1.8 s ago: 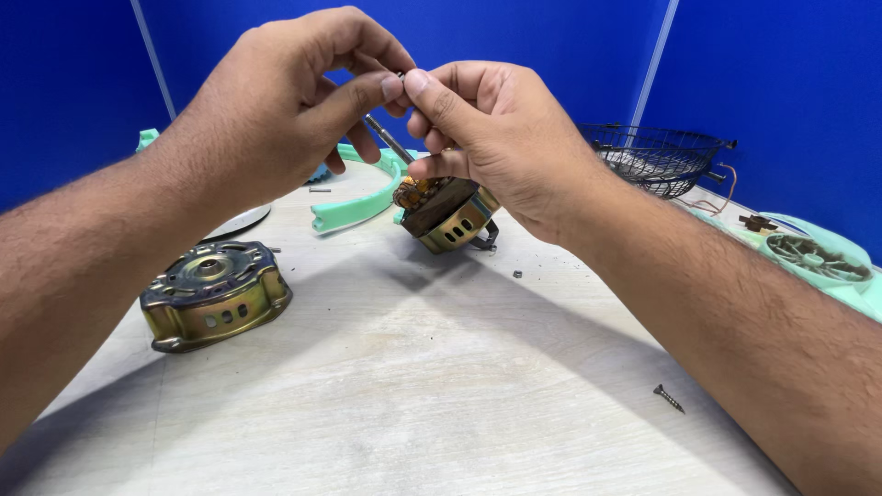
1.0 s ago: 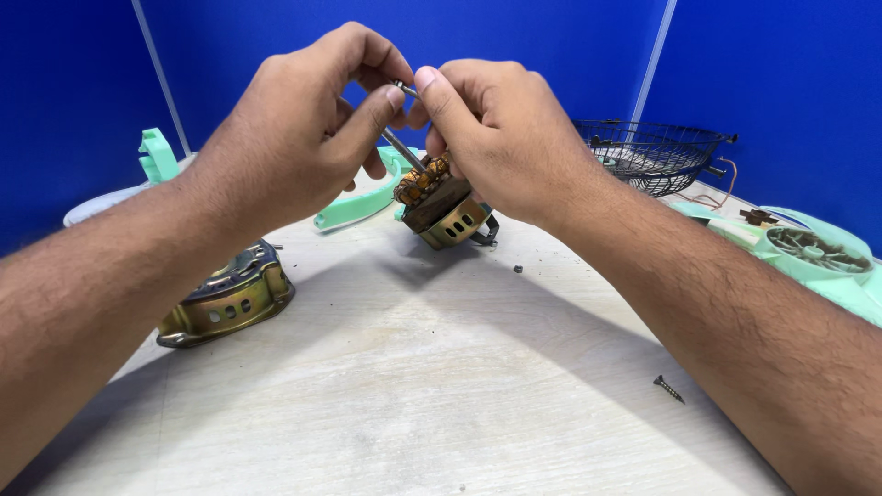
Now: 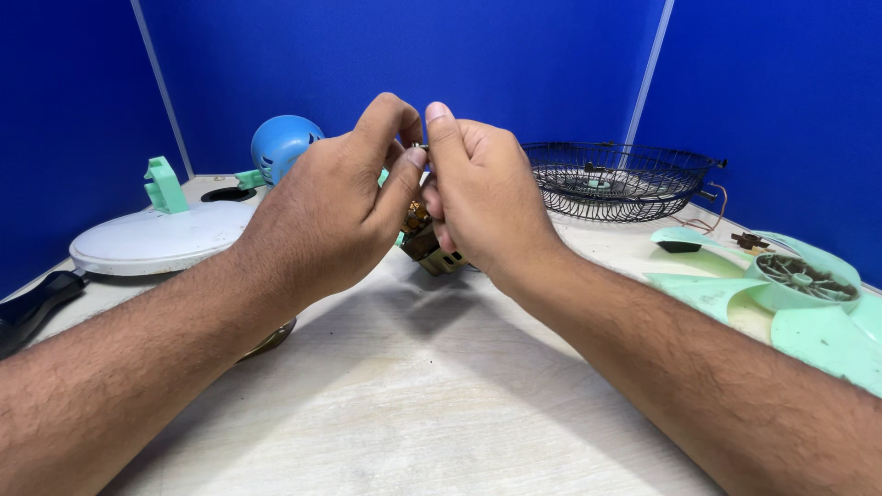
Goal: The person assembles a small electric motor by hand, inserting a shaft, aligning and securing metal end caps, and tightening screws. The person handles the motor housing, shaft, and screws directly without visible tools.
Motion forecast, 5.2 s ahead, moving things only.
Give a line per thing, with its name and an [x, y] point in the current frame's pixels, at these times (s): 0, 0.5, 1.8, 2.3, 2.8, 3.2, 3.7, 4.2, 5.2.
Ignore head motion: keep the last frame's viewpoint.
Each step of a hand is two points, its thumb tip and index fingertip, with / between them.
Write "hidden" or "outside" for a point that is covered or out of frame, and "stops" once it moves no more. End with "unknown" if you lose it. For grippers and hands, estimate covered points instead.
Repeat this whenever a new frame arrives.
motor body with copper windings and shaft: [430, 245] [430, 245] [430, 245] [430, 245] [430, 245] [430, 245] [430, 245] [430, 245] [450, 235]
small steel bolt: [420, 147] hidden [431, 127] [407, 112] [392, 122] [402, 123] [389, 132] hidden hidden
left hand: [416, 155]/[414, 148] [420, 114]/[424, 141] [420, 145]/[420, 121] [399, 120]/[396, 117] [398, 131]/[374, 135] [391, 140]/[374, 134] [373, 146]/[365, 131] [237, 190]/[208, 189] [266, 269]/[268, 265]
right hand: [435, 107]/[423, 179] [449, 83]/[428, 148] [437, 90]/[430, 159] [423, 108]/[412, 138] [411, 113]/[410, 155] [415, 106]/[413, 157] [400, 124]/[406, 153] [462, 94]/[468, 131] [453, 257]/[474, 170]

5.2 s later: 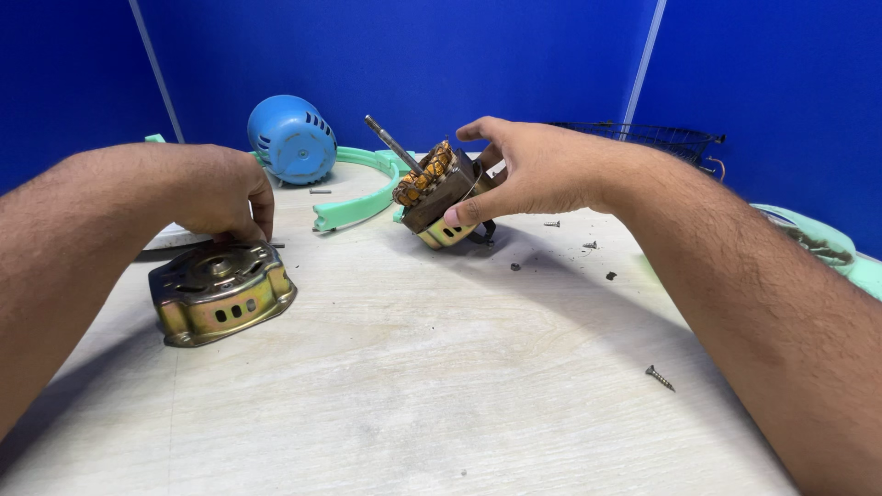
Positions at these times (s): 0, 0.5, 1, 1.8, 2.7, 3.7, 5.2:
motor body with copper windings and shaft: [445, 197] [442, 200] [442, 200] [425, 198] [411, 197] [407, 212] [414, 205]
small metal nut: [515, 267] [515, 267] [514, 270] [471, 155] hidden hidden hidden
left hand: [257, 244]/[259, 240] [434, 235]/[356, 157] [454, 245]/[406, 213] [444, 246]/[395, 208] [427, 233]/[422, 217] [403, 227]/[418, 218] [424, 226]/[424, 215]
right hand: [448, 227]/[470, 139] [525, 253]/[545, 234] [513, 273]/[524, 268] [474, 164]/[471, 163] [447, 177]/[446, 172] [418, 173]/[423, 165] [435, 181]/[437, 177]

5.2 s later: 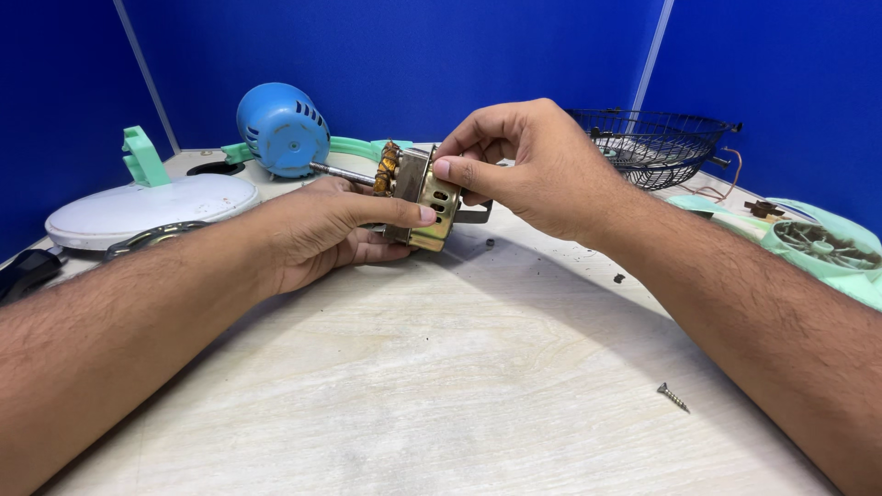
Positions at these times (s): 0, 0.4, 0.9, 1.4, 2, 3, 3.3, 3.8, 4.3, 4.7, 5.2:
left hand: [428, 218]/[427, 206] [413, 233]/[407, 230] [420, 229]/[403, 221] [356, 113]/[353, 90] [363, 171]/[347, 163] [395, 215]/[373, 196] [403, 209]/[373, 198] [382, 205]/[370, 192] [375, 189]/[374, 184] [374, 191]/[372, 189] [384, 189]/[379, 187]
right hand: [438, 170]/[441, 166] [442, 164]/[439, 160] [441, 162]/[445, 158] [441, 165]/[445, 159] [438, 175]/[443, 168] [418, 187]/[426, 180] [423, 186]/[431, 183] [438, 170]/[443, 168] [440, 172]/[447, 172] [434, 176]/[444, 178] [433, 179]/[446, 181]

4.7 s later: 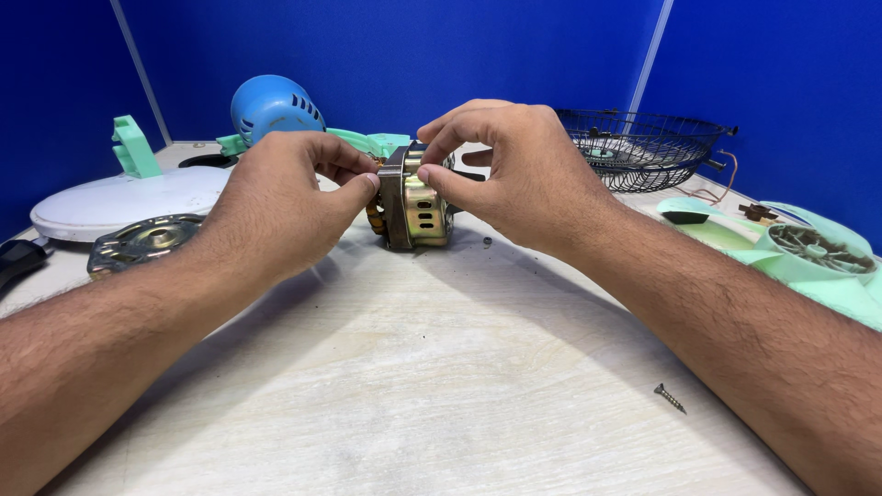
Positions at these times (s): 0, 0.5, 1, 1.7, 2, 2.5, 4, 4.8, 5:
motor body with copper windings and shaft: [411, 198] [411, 197] [411, 198] [409, 198] [406, 198] [411, 197] [413, 176] [418, 178] [421, 179]
small steel bolt: hidden [382, 162] [350, 159] [346, 296] [363, 282] stops
left hand: [368, 189]/[366, 186] [378, 187]/[373, 185] [324, 179]/[321, 169] [338, 287]/[321, 296] [349, 287]/[345, 284] [354, 267]/[344, 264] [371, 197]/[363, 211] [379, 185]/[366, 179] [380, 186]/[364, 181]
right hand: [430, 174]/[440, 176] [428, 178]/[441, 180] [442, 177]/[447, 173] [468, 228]/[467, 219] [471, 246]/[476, 239] [410, 192]/[403, 123] [388, 207]/[448, 141] [397, 219]/[452, 149] [399, 218]/[456, 152]

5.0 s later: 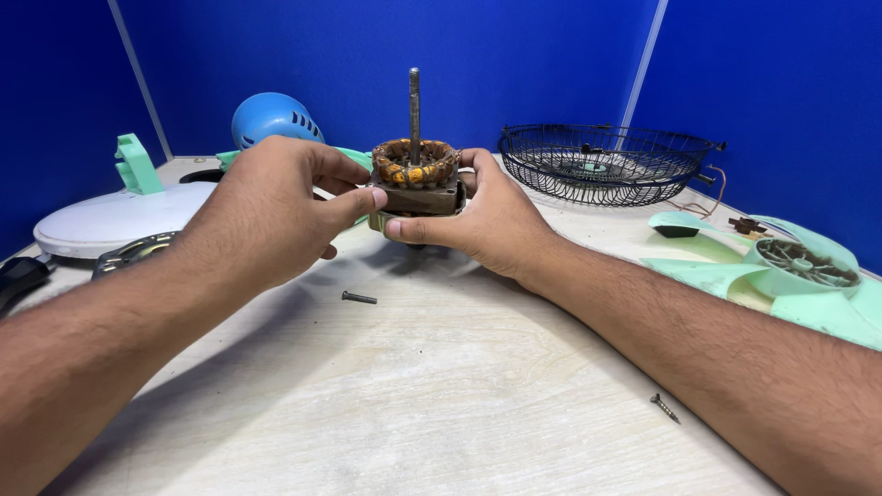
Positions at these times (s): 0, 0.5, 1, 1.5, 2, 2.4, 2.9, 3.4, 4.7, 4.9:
brass-colored motor end cap: [135, 254] [135, 254] [135, 254] [135, 254] [135, 254] [135, 254] [135, 254] [182, 294] [313, 60] [330, 34]
small steel bolt: [373, 183] [375, 184] [377, 185] [365, 176] [375, 227] [361, 218] [368, 290] stops
left hand: [376, 200]/[360, 194] [371, 195]/[353, 192] [373, 194]/[364, 188] [358, 161]/[356, 161] [373, 213]/[356, 224] [361, 205]/[358, 206] [323, 227]/[319, 204] [254, 280]/[205, 253] outside/[352, 69] [382, 60]/outside

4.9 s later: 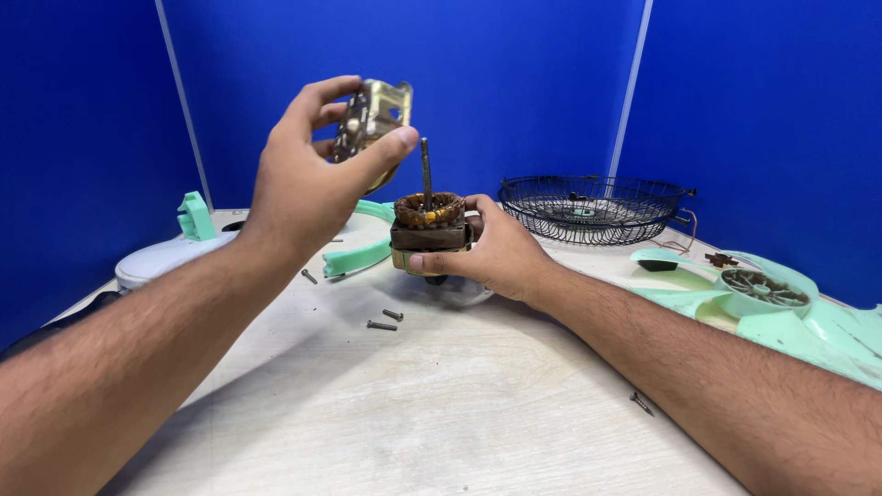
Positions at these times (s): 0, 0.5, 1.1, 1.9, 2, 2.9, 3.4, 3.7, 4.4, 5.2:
motor body with copper windings and shaft: [430, 234] [430, 238] [431, 238] [436, 242] [434, 243] [433, 243] [433, 246] [435, 241] [408, 240] [409, 240]
brass-colored motor end cap: [372, 132] [427, 141] [429, 183] [433, 200] [437, 207] [432, 208] [433, 211] [435, 207] [406, 205] [407, 206]
left hand: [404, 139]/[355, 93] [464, 159]/[402, 113] [464, 200]/[407, 144] [470, 213]/[409, 171] [460, 186]/[416, 168] [420, 223]/[398, 176] [438, 254]/[426, 213] [440, 244]/[425, 214] [410, 238]/[397, 212] [413, 237]/[404, 217]
right hand: [418, 267]/[460, 216] [415, 271]/[463, 219] [414, 270]/[459, 218] [411, 269]/[437, 229] [413, 270]/[433, 242] [418, 267]/[432, 239] [424, 275]/[465, 210] [434, 277]/[466, 197] [542, 250]/[534, 240] [383, 332]/[379, 313]

